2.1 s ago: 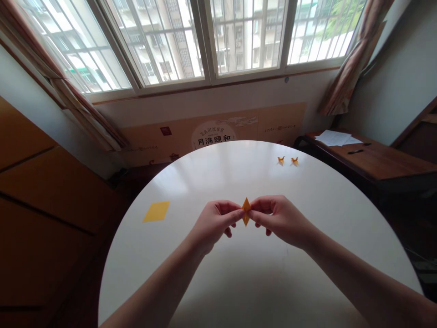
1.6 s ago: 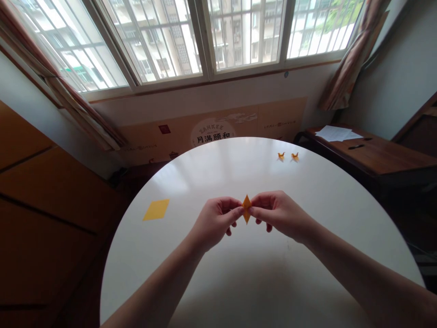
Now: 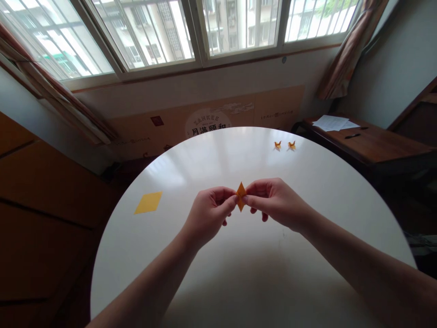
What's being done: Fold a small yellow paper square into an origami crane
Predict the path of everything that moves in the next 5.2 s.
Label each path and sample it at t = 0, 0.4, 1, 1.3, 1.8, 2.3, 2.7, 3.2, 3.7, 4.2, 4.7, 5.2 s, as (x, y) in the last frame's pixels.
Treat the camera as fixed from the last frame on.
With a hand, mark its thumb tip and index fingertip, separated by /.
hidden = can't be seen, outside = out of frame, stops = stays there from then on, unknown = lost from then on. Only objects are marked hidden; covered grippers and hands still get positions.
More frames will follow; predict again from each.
folded yellow origami paper: (241, 197) (242, 197) (241, 196) (241, 200) (241, 201) (240, 195) (240, 196) (237, 200) (240, 194) (242, 188) (235, 188) (240, 190)
left hand: (242, 198)/(242, 201) (244, 199)/(243, 204) (242, 203)/(242, 209) (240, 197)/(241, 204) (239, 194)/(240, 203) (242, 197)/(240, 206) (240, 196)/(238, 208) (236, 196)/(237, 202) (239, 194)/(238, 198) (241, 195)/(239, 202) (247, 197)/(244, 208) (234, 189)/(235, 198)
right hand: (242, 200)/(239, 203) (240, 198)/(240, 204) (239, 197)/(240, 203) (237, 201)/(240, 207) (237, 200)/(238, 206) (240, 192)/(239, 200) (237, 198)/(237, 201) (233, 203)/(234, 207) (237, 204)/(238, 208) (239, 192)/(238, 195) stops

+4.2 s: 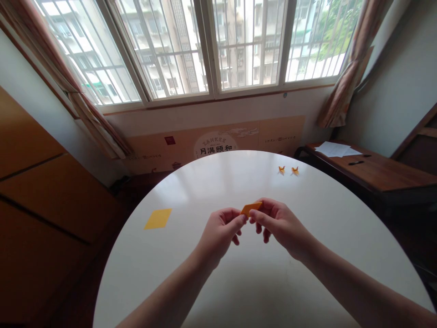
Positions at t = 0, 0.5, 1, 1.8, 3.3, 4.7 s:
folded yellow origami paper: (251, 209) (245, 208) (250, 211) (247, 222) (249, 217) (250, 215)
right hand: (249, 212)/(248, 216) (247, 214)/(244, 217) (250, 214)/(248, 220) (247, 224)/(243, 230) (248, 220)/(244, 225) (246, 222)/(247, 226)

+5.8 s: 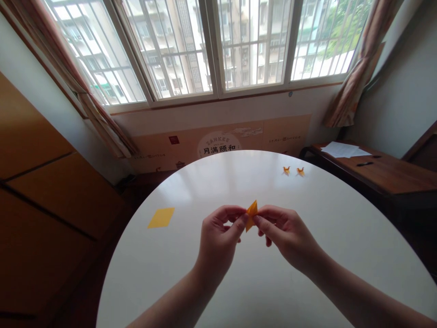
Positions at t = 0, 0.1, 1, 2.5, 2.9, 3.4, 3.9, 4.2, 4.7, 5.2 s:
folded yellow origami paper: (251, 215) (251, 215) (253, 215) (252, 223) (251, 225) (251, 227) (254, 216) stops
left hand: (248, 215)/(247, 214) (248, 215)/(245, 212) (251, 215)/(250, 223) (252, 218)/(251, 222) (252, 219)/(251, 225) (252, 216)/(251, 226) (255, 219)/(252, 230) (252, 221)/(251, 228) (255, 223)/(253, 230) (253, 224)/(251, 230)
right hand: (252, 218)/(245, 221) (253, 218)/(245, 222) (253, 218)/(249, 228) (251, 222)/(249, 232) (249, 226)/(249, 232) (249, 227)/(251, 235) (254, 215)/(255, 226) (254, 211)/(251, 222) (253, 216)/(253, 222) (253, 215)/(255, 222)

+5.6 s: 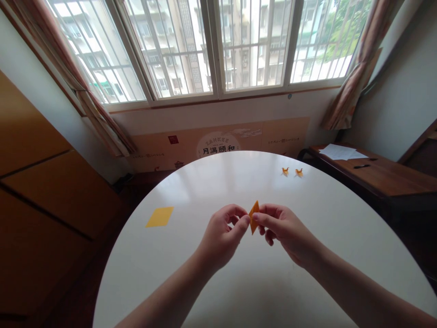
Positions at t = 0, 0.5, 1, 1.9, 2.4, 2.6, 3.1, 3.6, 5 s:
folded yellow origami paper: (254, 217) (247, 226) (249, 229) (252, 219) (253, 212) (254, 211) (248, 211) (246, 212) (253, 217)
right hand: (251, 216)/(252, 224) (244, 225)/(246, 233) (249, 230)/(249, 237) (249, 220)/(256, 227) (251, 212)/(252, 218) (252, 212)/(252, 214) (255, 219)/(246, 214) (251, 218)/(248, 207) (250, 216)/(252, 225)

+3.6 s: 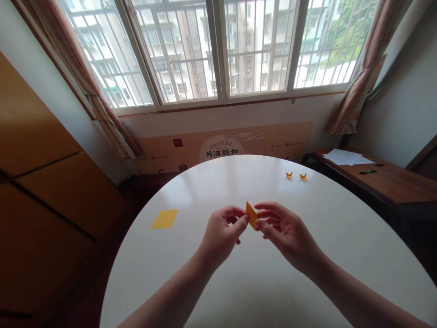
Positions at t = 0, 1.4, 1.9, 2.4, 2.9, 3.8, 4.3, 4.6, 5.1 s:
folded yellow origami paper: (251, 216) (258, 221) (257, 220) (256, 222) (258, 220) (260, 219) (256, 226) (258, 224) (259, 221)
left hand: (253, 217)/(251, 221) (260, 220)/(257, 227) (260, 219)/(257, 223) (259, 219)/(255, 222) (258, 217)/(256, 223) (263, 226)/(259, 230) (258, 222)/(256, 227) (257, 219)/(255, 225) (259, 226)/(257, 231)
right hand: (256, 222)/(253, 211) (255, 221)/(257, 229) (255, 221)/(253, 227) (256, 222)/(249, 224) (257, 219)/(253, 224) (257, 220)/(254, 223) (256, 228)/(251, 233) (256, 224)/(252, 229) (257, 221)/(255, 226)

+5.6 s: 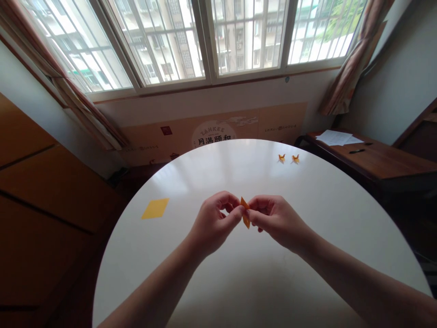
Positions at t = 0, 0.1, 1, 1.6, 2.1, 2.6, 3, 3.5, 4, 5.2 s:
folded yellow origami paper: (245, 212) (244, 213) (244, 203) (247, 194) (245, 197) (245, 201) (246, 201) stops
left hand: (244, 209)/(242, 212) (246, 209)/(244, 211) (241, 198)/(238, 203) (247, 205)/(243, 210) (251, 207)/(248, 215) (245, 202)/(243, 206) (246, 204)/(244, 207) (249, 206)/(246, 209) stops
right hand: (244, 213)/(243, 220) (244, 215)/(244, 223) (237, 215)/(238, 210) (245, 202)/(242, 200) (244, 203)/(239, 202) (243, 204)/(240, 206) (243, 204)/(241, 207) (242, 207)/(244, 212) (243, 205)/(239, 213) (244, 207)/(243, 212)

